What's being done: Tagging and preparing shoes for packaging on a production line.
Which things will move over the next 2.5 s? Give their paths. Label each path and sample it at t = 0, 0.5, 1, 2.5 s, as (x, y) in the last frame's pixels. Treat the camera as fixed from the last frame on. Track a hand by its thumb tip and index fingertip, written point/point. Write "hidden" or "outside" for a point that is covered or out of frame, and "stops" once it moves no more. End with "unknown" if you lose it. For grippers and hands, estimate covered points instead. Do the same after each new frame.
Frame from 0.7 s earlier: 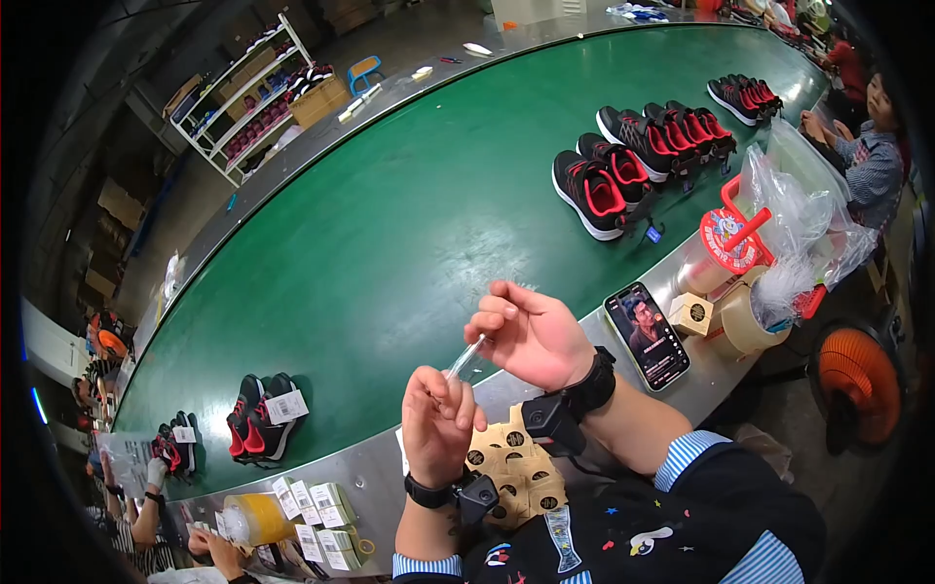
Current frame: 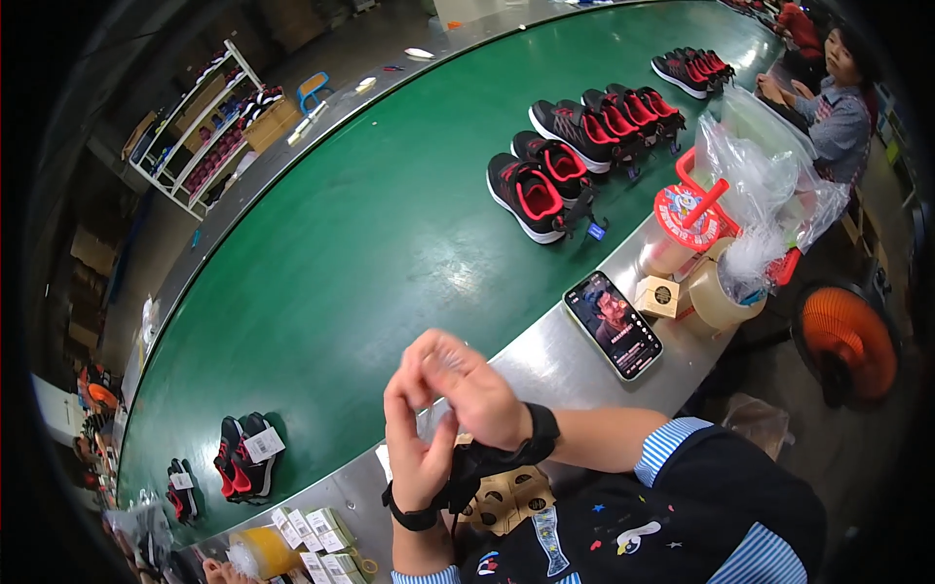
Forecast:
bundle of clear plastic tag fasteners: (447, 365) (421, 373) (414, 371) (418, 361)
left hand: (445, 414)/(414, 375) (384, 412)/(381, 387) (367, 458)/(378, 418) (382, 449)/(382, 408)
right hand: (427, 352)/(418, 373) (443, 306)/(427, 325) (447, 296)/(435, 292) (453, 291)/(434, 287)

